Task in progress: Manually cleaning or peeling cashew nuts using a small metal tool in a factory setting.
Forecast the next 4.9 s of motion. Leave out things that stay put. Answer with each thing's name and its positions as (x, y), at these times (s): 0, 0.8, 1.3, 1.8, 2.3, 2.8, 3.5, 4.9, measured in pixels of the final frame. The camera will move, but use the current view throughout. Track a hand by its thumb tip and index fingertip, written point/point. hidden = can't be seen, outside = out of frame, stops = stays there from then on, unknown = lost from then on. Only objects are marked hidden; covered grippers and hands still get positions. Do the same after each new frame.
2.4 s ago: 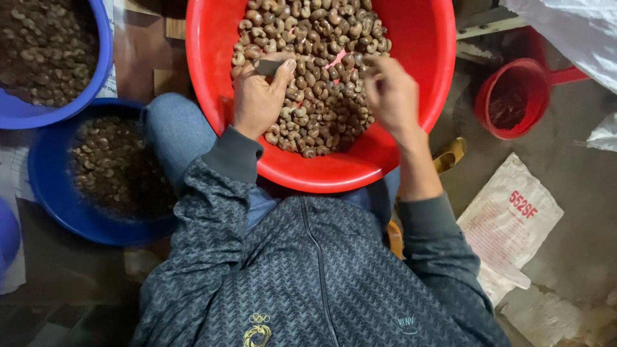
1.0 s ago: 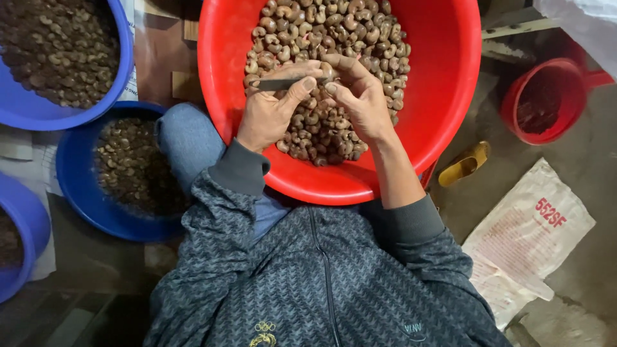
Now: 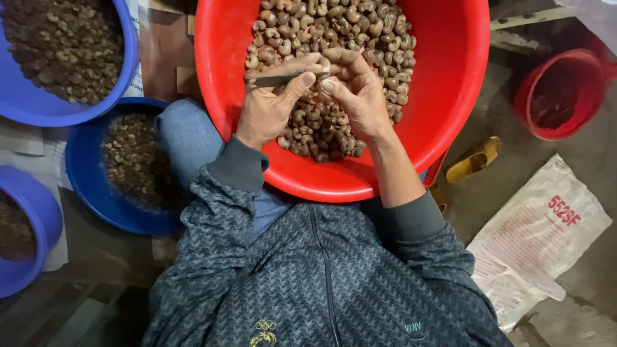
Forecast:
left hand: (312, 80)/(319, 67) (311, 80)/(318, 69) (311, 80)/(320, 71) (306, 71)/(311, 57) (314, 79)/(320, 67) (313, 74)/(317, 67) (304, 70)/(316, 60) (311, 76)/(315, 62)
right hand: (324, 84)/(327, 52) (331, 77)/(326, 45) (336, 75)/(324, 46) (329, 76)/(324, 44) (319, 80)/(324, 45) (313, 87)/(317, 51) (328, 77)/(316, 53) (338, 67)/(317, 54)

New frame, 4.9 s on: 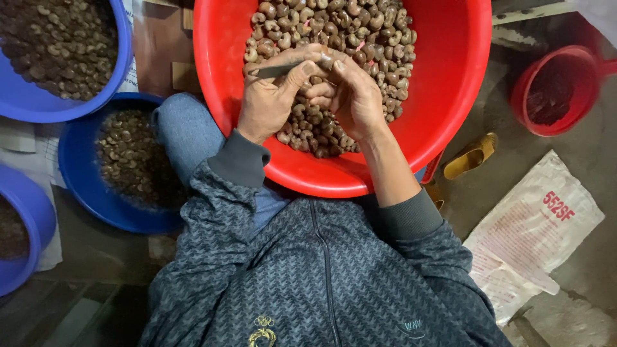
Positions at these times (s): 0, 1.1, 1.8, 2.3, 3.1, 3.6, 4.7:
small metal peeling knife: (278, 70) (269, 60) (273, 60) (275, 63) (272, 65) (273, 70) (279, 74)
left hand: (312, 70)/(317, 55) (299, 56)/(303, 45) (300, 56)/(305, 46) (300, 59)/(304, 49) (300, 62)/(306, 48) (303, 67)/(308, 55) (309, 70)/(313, 58)
right hand: (339, 61)/(318, 48) (495, 87)/(494, 76) (401, 84)/(405, 65) (351, 100)/(343, 82) (323, 62)/(316, 49) (319, 70)/(319, 63) (321, 71)/(321, 60)

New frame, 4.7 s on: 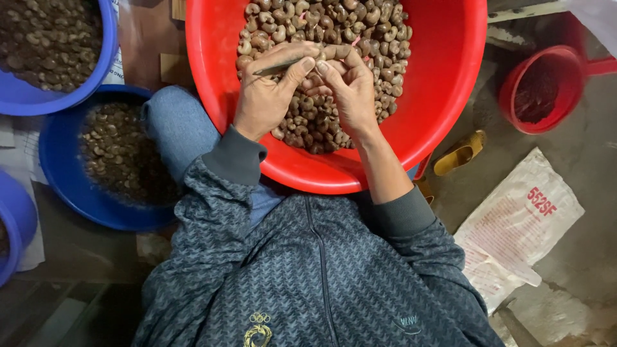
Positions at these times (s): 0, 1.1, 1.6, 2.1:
right hand: (322, 65)/(322, 54) (335, 59)/(325, 52) (331, 60)/(323, 41) (327, 65)/(318, 50)

